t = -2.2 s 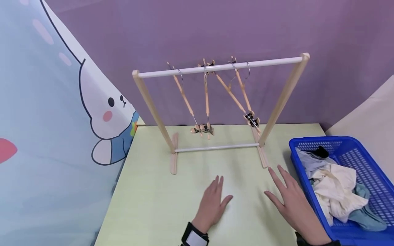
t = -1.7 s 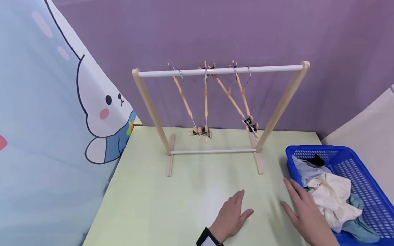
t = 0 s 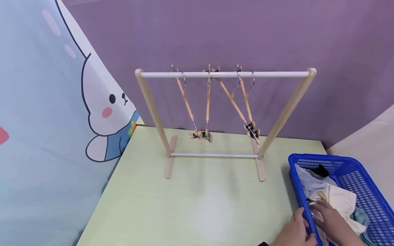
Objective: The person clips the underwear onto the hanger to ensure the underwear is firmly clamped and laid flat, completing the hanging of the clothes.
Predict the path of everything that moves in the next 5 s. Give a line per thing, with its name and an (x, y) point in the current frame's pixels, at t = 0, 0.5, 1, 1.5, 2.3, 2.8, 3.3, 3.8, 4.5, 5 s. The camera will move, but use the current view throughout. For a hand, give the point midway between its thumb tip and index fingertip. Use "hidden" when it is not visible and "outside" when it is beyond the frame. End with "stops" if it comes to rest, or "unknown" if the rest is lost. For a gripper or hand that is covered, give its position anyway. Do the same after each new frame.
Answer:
cream boxer briefs: (340, 205) (335, 201) (322, 209) (315, 188) (281, 178) (265, 173) (258, 180) (231, 186) (237, 181) (235, 193)
left hand: (310, 223) (313, 226) (313, 228) (312, 228) (276, 183) (262, 185) (234, 169) (231, 174) (209, 158) (189, 171)
right hand: (311, 215) (319, 206) (326, 189) (333, 164) (292, 157) (296, 155) (286, 166) (246, 172) (256, 176) (279, 183)

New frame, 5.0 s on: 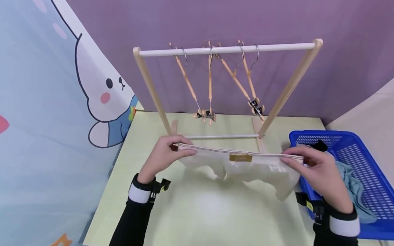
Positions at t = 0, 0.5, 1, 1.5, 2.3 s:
cream boxer briefs: (240, 168) (224, 191) (222, 190) stops
left hand: (194, 150) (201, 154) (199, 182) (174, 136) (154, 70)
right hand: (282, 156) (258, 152) (242, 174) (242, 178) (243, 178)

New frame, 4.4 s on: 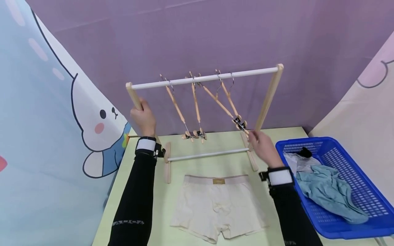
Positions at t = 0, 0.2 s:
right hand: (247, 134) (241, 112)

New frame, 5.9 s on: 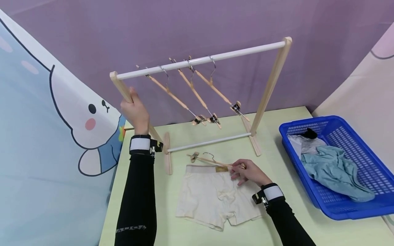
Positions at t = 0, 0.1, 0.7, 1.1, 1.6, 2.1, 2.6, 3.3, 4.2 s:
left hand: (134, 94) (134, 94) (156, 139) (193, 157) (224, 168) (237, 158) (238, 155) (235, 157) (238, 152)
right hand: (231, 168) (232, 168) (236, 164) (236, 163) (237, 155) (237, 154) (237, 152) (236, 159) (240, 157)

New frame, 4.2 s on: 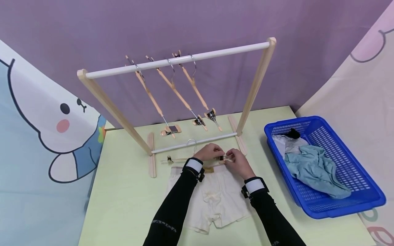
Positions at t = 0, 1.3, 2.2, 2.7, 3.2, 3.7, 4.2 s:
wooden clip hanger: (192, 159) (195, 161) (196, 162) (199, 164) (201, 164) (207, 162) (206, 162)
left hand: (223, 153) (228, 151) (228, 151) (232, 150) (234, 150) (202, 152) (177, 168)
right hand: (225, 158) (229, 164) (232, 162) (237, 164) stops

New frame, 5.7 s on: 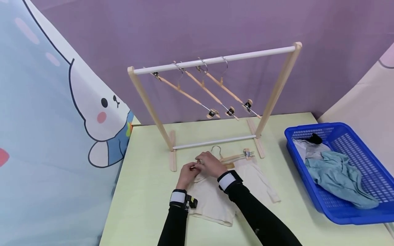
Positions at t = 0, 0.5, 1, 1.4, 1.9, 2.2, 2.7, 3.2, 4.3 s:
cream boxer briefs: (223, 195) (220, 196) (223, 200) (224, 207) (226, 206) (225, 205) (225, 205) (225, 205) (231, 207)
wooden clip hanger: (224, 159) (223, 159) (228, 164) (230, 174) stops
left hand: (199, 167) (199, 167) (200, 172) (201, 176) (199, 173) (198, 172) (199, 172) (202, 174) (199, 170)
right hand: (195, 163) (195, 164) (197, 164) (199, 165) (199, 167) (199, 168) (199, 168) (198, 168) (248, 165)

